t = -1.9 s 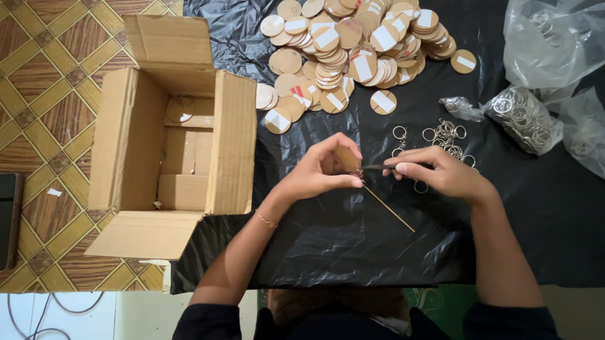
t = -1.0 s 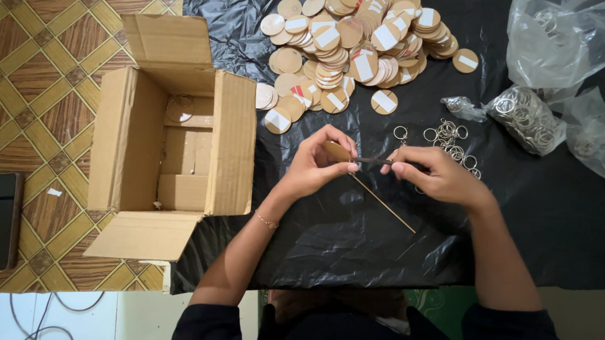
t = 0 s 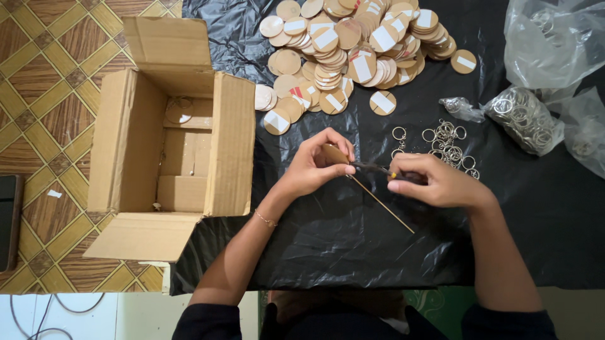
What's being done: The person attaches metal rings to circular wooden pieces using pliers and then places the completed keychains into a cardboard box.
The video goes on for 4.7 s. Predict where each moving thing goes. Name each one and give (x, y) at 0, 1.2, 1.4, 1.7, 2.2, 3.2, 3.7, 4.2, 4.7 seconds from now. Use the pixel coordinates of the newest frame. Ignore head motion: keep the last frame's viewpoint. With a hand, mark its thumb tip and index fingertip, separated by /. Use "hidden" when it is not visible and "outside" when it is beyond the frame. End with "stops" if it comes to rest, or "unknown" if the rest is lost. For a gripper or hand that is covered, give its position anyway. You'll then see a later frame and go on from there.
round wooden disc with key ring and chain: (335, 154) (330, 152) (329, 151) (329, 151) (330, 149) (335, 145) (329, 141) (327, 139) (331, 141)
black-handled pliers: (386, 171) (378, 167) (378, 168) (378, 168) (379, 165) (382, 162) (374, 150) (373, 150) (380, 151)
left hand: (354, 167)/(347, 150) (353, 165)/(342, 149) (352, 164)/(340, 149) (353, 165)/(340, 148) (352, 162)/(341, 145) (344, 152)/(344, 140) (345, 145)/(339, 135) (342, 139)/(338, 133) (346, 143)/(345, 135)
right hand: (390, 185)/(393, 190) (385, 178)/(392, 199) (389, 176)/(391, 197) (388, 173)/(382, 193) (387, 173)/(406, 189) (395, 169)/(416, 187) (383, 164)/(389, 180) (377, 166)/(385, 172) (385, 169)/(389, 168)

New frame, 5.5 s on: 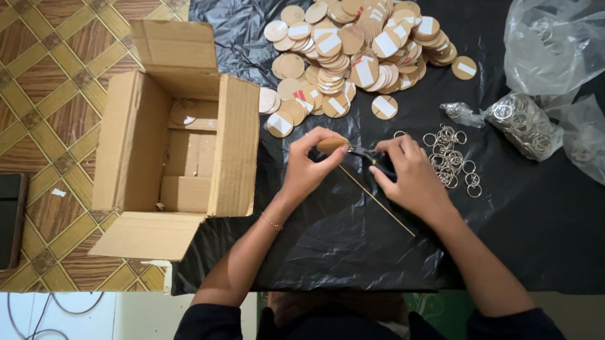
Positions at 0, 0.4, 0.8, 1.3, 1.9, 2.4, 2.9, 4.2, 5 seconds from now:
round wooden disc with key ring and chain: (332, 145) (338, 153) (348, 163) (350, 167) (359, 172) (367, 167) (365, 173) (340, 143) (349, 153)
left hand: (347, 149)/(345, 142) (353, 157)/(352, 149) (360, 169)/(360, 162) (362, 173)/(364, 169) (365, 176)/(367, 172) (364, 165)/(365, 160) (366, 172)/(361, 167) (335, 141)/(332, 138) (348, 152)/(345, 148)
right hand: (375, 172)/(379, 152) (371, 177)/(374, 154) (370, 167)/(369, 157) (370, 172)/(370, 168) (376, 171)/(377, 172) (375, 163)/(376, 162) (371, 167)/(370, 164) (394, 153)/(390, 168) (382, 163)/(384, 158)

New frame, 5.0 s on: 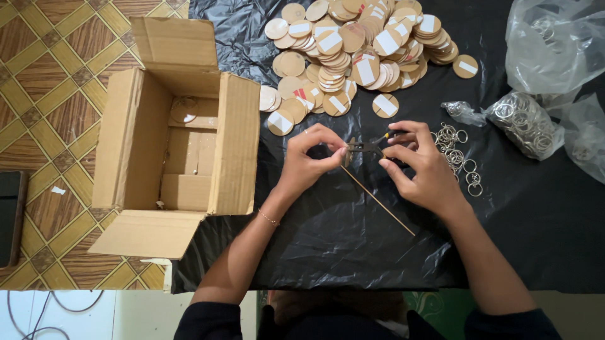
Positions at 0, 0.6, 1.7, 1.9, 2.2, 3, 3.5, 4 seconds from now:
round wooden disc with key ring and chain: (350, 151) (349, 152) (353, 155) (353, 146) (344, 147) (357, 169) (357, 163) (365, 179)
black-handled pliers: (377, 147) (377, 148) (381, 149) (384, 146) (380, 146) (398, 158) (391, 159) (427, 131)
left hand: (349, 150)/(346, 146) (348, 150)/(346, 146) (357, 164)/(353, 140) (353, 155)/(355, 142) (349, 150)/(350, 143) (363, 165)/(364, 153) (358, 154)/(361, 147) (365, 170)/(370, 161)
right hand: (383, 161)/(385, 157) (383, 160)/(386, 158) (386, 160)/(389, 159) (386, 158)/(390, 158) (384, 158)/(386, 159) (369, 166)/(374, 159) (367, 175)/(383, 171) (396, 144)/(431, 159)

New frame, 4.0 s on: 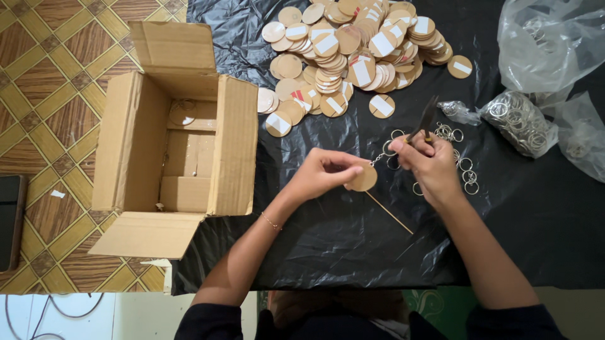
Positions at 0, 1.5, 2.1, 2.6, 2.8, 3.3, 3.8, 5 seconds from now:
round wooden disc with key ring and chain: (362, 177) (166, 91) (189, 114) (214, 125) stops
black-handled pliers: (423, 129) (385, 145) (382, 145) (381, 144) (380, 145) (383, 148) (423, 133) (369, 157)
open cardboard box: (178, 144) (178, 144) (178, 144) (157, 149) (180, 155) (196, 156) (203, 154) (203, 154)
wooden disc with white label: (334, 104) (334, 104) (334, 104) (334, 104) (334, 104) (334, 104) (334, 104) (348, 122)
left hand: (362, 169)/(367, 160) (153, 65)/(165, 77) (189, 104)/(183, 103) (225, 181)/(200, 185) (243, 175)/(230, 179) (266, 170)/(238, 160) (350, 167)/(347, 156) (335, 125)/(323, 115)
right hand: (393, 143)/(427, 157) (376, 152)/(379, 162) (375, 151)/(371, 157) (374, 153)/(370, 158) (373, 153)/(369, 158) (374, 152)/(370, 157) (432, 134)/(424, 153) (366, 169)/(383, 169)

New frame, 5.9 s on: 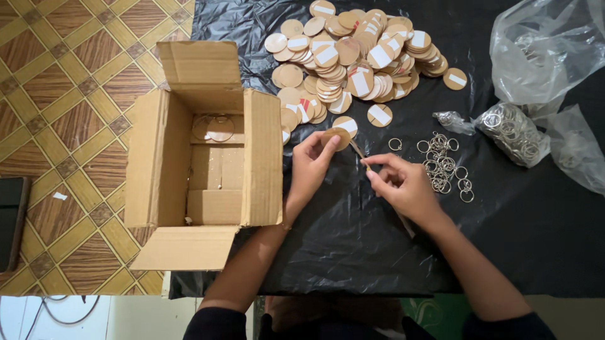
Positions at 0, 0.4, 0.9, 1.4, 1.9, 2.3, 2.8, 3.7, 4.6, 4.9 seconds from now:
thin wooden stick: (380, 187) (393, 163) (389, 161) (385, 167) (386, 167) (384, 167) (389, 171) (390, 174) (374, 199) (370, 207)
plain round wooden disc: (336, 139) (342, 144) (340, 148) (331, 153) (332, 153) (336, 154) (350, 163) (357, 168) (330, 131) (331, 133)
left hand: (338, 136)/(339, 132) (342, 142)/(344, 136) (337, 143)/(346, 146) (336, 146)/(336, 154) (337, 144)/(334, 156) (338, 143)/(338, 156) (349, 152)/(354, 163) (354, 156)/(360, 166) (327, 135)/(329, 125) (329, 136)/(326, 120)
right hand: (369, 176)/(365, 163) (382, 157)/(377, 149) (379, 158)/(375, 152) (373, 163)/(368, 157) (377, 164)/(368, 159) (372, 163)/(367, 158) (367, 165)/(365, 162) (372, 165)/(367, 166) (363, 195)/(361, 190) (358, 205)/(357, 198)

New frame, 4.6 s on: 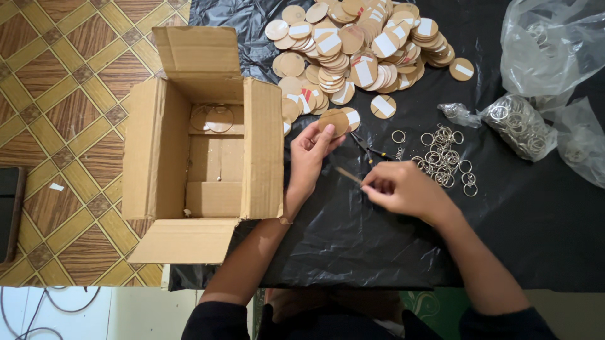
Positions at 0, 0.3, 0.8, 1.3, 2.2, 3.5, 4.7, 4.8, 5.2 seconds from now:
thin wooden stick: (378, 193) (375, 201) (384, 206) stops
plain round wooden disc: (334, 123) (335, 125) (337, 126) (340, 128) (350, 149) (347, 159) (351, 151) (351, 150) (347, 148)
metal key ring with chain: hidden hidden hidden hidden (436, 159) (388, 152) (384, 155) (384, 155) (372, 156)
left hand: (331, 126)/(332, 116) (333, 128)/(330, 111) (332, 130)/(332, 110) (335, 129)/(336, 113) (349, 148)/(349, 135) (376, 165)/(375, 143) (374, 164)/(364, 138) (372, 163)/(362, 136) (369, 159)/(357, 131)
right hand: (366, 189)/(365, 183) (361, 198)/(360, 192) (377, 164)/(375, 168) (444, 126)/(433, 121) (436, 159)/(431, 154) (395, 143)/(391, 138) (390, 145)/(387, 141) (389, 146)/(386, 143) (374, 160)/(375, 152)

